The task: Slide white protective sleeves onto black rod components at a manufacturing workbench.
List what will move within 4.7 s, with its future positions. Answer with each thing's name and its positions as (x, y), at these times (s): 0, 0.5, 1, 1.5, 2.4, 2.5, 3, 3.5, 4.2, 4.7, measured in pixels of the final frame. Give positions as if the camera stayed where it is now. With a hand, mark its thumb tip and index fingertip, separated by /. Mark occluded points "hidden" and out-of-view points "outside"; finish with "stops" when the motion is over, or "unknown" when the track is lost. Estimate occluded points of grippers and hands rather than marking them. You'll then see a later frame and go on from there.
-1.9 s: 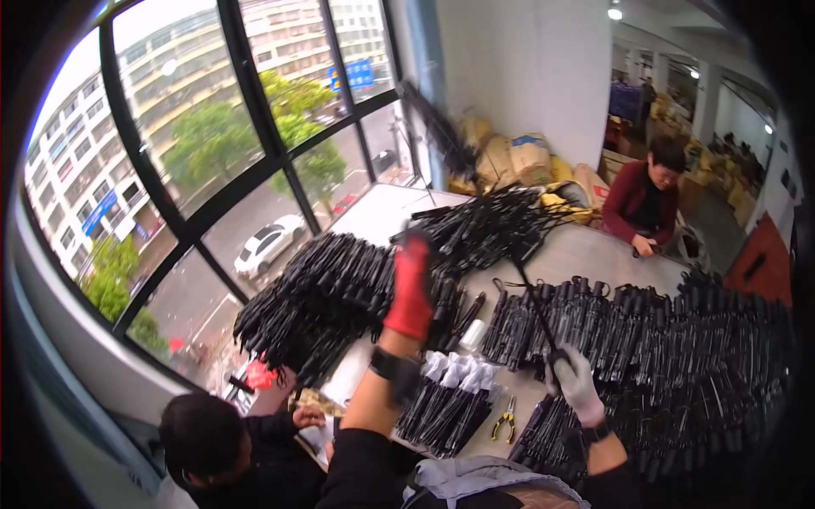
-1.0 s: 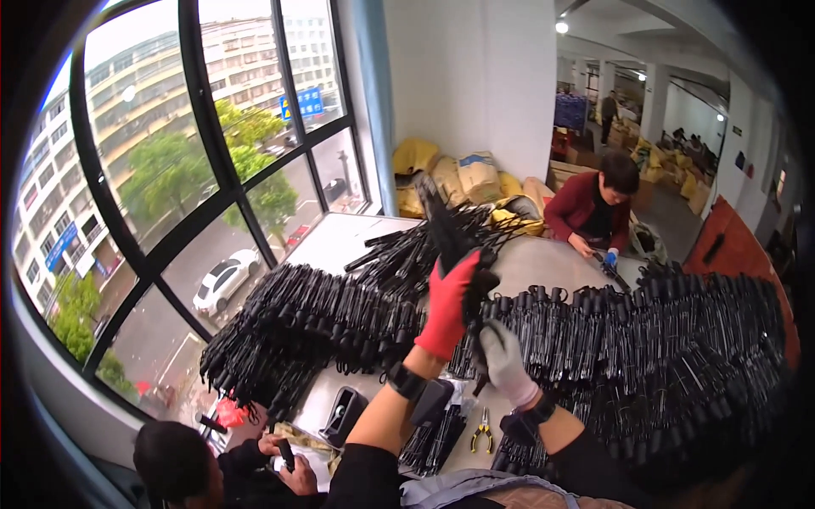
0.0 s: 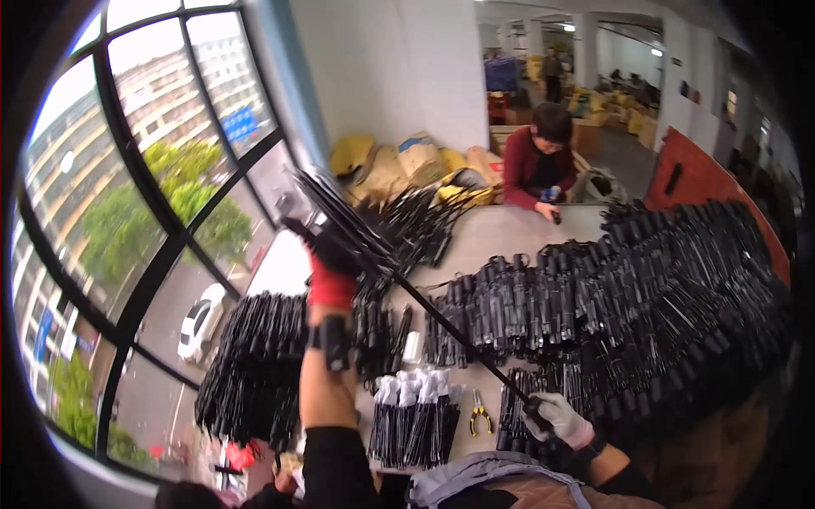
black folding umbrella frame: (388, 274) (457, 280) (432, 336) (447, 355) (433, 406) (392, 398) (300, 403) hidden hidden hidden
black folding umbrella frame: hidden hidden hidden hidden hidden hidden hidden hidden (492, 325) (436, 326)
left hand: (282, 244)/(340, 219) (436, 248)/(463, 249) (455, 329)/(450, 312) (466, 371)/(459, 349) (446, 411)/(444, 402) (412, 408)/(405, 398) (311, 413)/(305, 403) (363, 396)/(351, 377) (507, 316)/(502, 304) (462, 329)/(435, 309)
right hand: (542, 407)/(523, 417) (510, 350)/(511, 339) (513, 320)/(499, 301) (468, 338)/(466, 311) (445, 364)/(449, 365) (485, 359)/(491, 359) (538, 306)/(559, 297) (540, 304)/(550, 304) (521, 343)/(524, 333) (460, 383)/(469, 366)

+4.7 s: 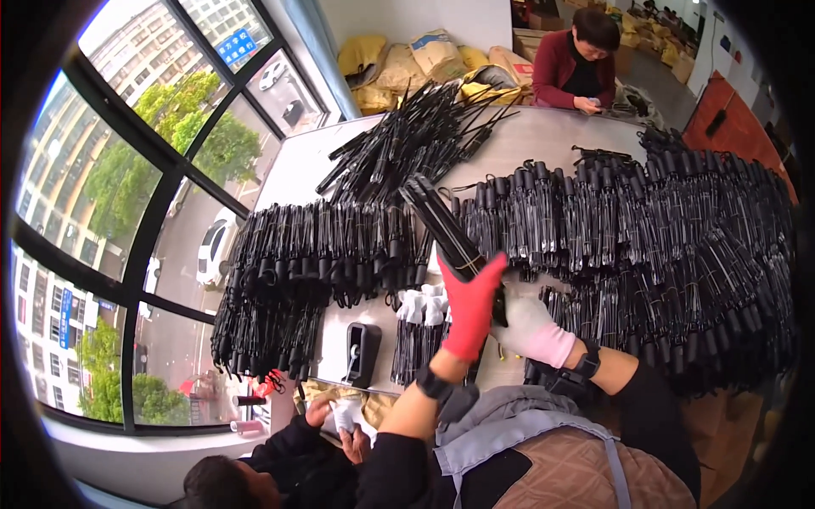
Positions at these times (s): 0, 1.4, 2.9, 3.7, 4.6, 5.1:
black folding umbrella frame: (458, 248) (477, 313) (399, 173) (339, 119) (407, 171) (339, 72)
left hand: (491, 255)/(455, 227) (474, 332)/(470, 306) (412, 184)/(446, 178) (268, 206)/(288, 172) (420, 181)/(452, 176) (459, 201)/(476, 192)
right hand: (487, 318)/(497, 296) (542, 288)/(536, 302) (433, 241)/(437, 225) (525, 292)/(511, 281) (477, 257)/(466, 251) (477, 242)/(467, 239)

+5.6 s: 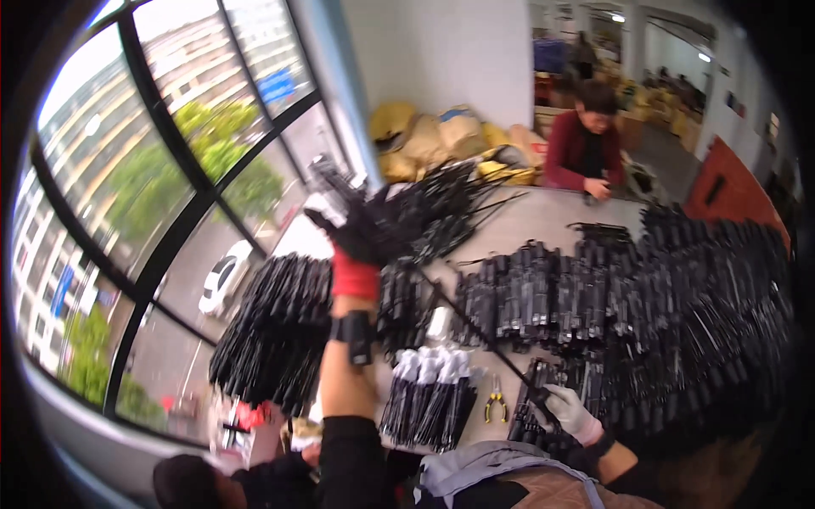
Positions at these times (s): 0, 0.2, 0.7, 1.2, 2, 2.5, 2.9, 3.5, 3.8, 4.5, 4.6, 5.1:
black folding umbrella frame: (401, 255) (416, 263) (446, 308) (468, 340) (329, 382) (319, 394) (319, 394) (319, 394) (319, 394) hidden hidden hidden
black folding umbrella frame: hidden hidden hidden hidden hidden hidden (485, 336) (469, 338) (465, 335) (466, 345) (467, 359) (461, 308)
left hand: (319, 214)/(362, 196) (354, 200)/(386, 197) (451, 288)/(464, 284) (477, 357)/(473, 340) (346, 374)/(336, 357) (291, 359)/(285, 350) (489, 348)/(488, 305) (458, 312)/(475, 310) (471, 324)/(476, 323) (476, 363)/(464, 342) (467, 372)/(460, 353) (423, 289)/(462, 272)
right hand: (546, 398)/(535, 407) (554, 394)/(545, 397) (509, 324)/(497, 305) (476, 328)/(480, 295) (551, 299)/(560, 301) (584, 291)/(589, 288) (508, 326)/(510, 318) (485, 374)/(476, 373) (503, 345)/(505, 327) (499, 336)/(494, 343) (506, 354)/(505, 357) (492, 365)/(471, 374)

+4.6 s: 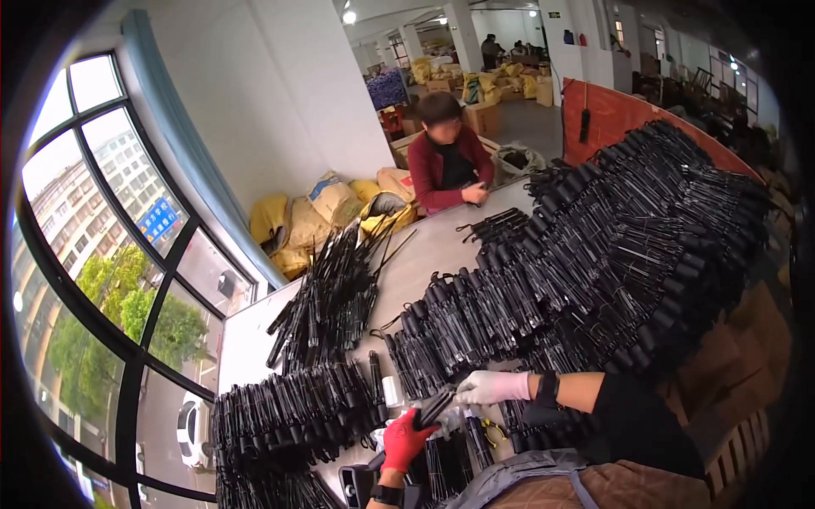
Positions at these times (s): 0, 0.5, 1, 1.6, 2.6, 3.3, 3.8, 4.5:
black folding umbrella frame: (429, 414) (388, 382) (358, 378) (293, 339) (316, 388) (311, 378) (207, 275) (317, 390)
left hand: (437, 424)/(421, 411) (345, 383)/(374, 349) (341, 367)/(365, 358) (315, 352)/(330, 338) (205, 354)/(237, 358) (290, 372)/(312, 346) (308, 374)/(335, 352) (198, 348)/(220, 329)
right hand: (460, 393)/(461, 394) (445, 415)/(433, 429) (416, 414)/(415, 414) (332, 374)/(330, 363) (494, 409)/(482, 409) (367, 414)/(359, 401) (362, 400)/(341, 379) (504, 422)/(487, 425)

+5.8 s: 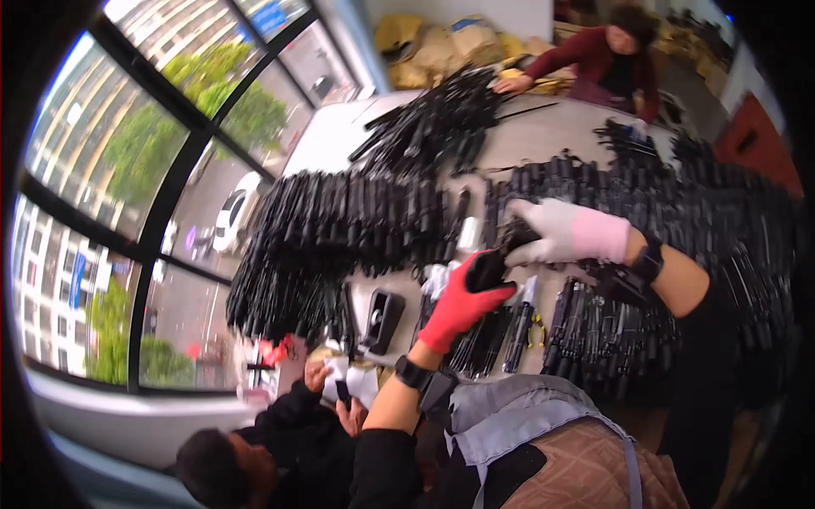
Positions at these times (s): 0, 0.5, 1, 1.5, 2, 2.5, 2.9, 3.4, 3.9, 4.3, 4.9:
black folding umbrella frame: (494, 258) (341, 304) (352, 312) (352, 312) (352, 312) (352, 312) hidden hidden hidden hidden hidden
black folding umbrella frame: hidden hidden (584, 218) (569, 199) (538, 214) (538, 223) (527, 254) (520, 308) (544, 185) (501, 177) (461, 112)
left hand: (515, 280)/(506, 260) (352, 292)/(340, 273) (453, 276)/(443, 253) (591, 218)/(575, 186) (550, 251)/(536, 210) (553, 262)/(544, 231) (539, 267)/(529, 241) (516, 321)/(522, 298) (527, 178)/(550, 162) (494, 158)/(515, 151) (474, 143)/(494, 139)
right hand: (517, 252)/(507, 226) (581, 280)/(582, 281) (579, 224)/(590, 218) (610, 209)/(606, 207) (552, 221)/(559, 180) (550, 231)/(556, 219) (538, 246)/(546, 238) (572, 306)/(563, 319) (575, 291)/(549, 291) (551, 266)/(526, 256) (491, 201)/(487, 188)

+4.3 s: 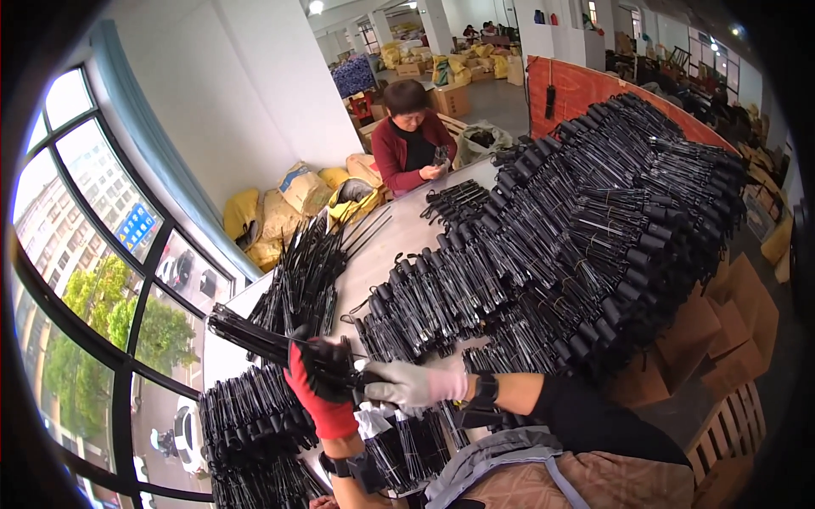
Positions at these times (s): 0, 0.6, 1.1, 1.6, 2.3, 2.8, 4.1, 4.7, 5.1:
black folding umbrella frame: (299, 356) (252, 329) (191, 327) (256, 394) (297, 360) (252, 330) (297, 351) (336, 382) (406, 403)
left hand: (285, 349)/(302, 330) (269, 346)/(287, 329) (270, 375)/(286, 352) (200, 428)/(212, 380) (259, 341)/(275, 328) (271, 360)/(283, 337) (238, 322)/(256, 303) (313, 361)/(328, 347) (388, 387)/(412, 380)
right hand: (367, 392)/(363, 389) (305, 374)/(304, 364) (328, 384)/(329, 380) (451, 412)/(432, 411) (363, 395)/(351, 373) (314, 374)/(310, 367) (431, 382)/(419, 364) (415, 354)/(387, 346) (417, 333)/(399, 332)

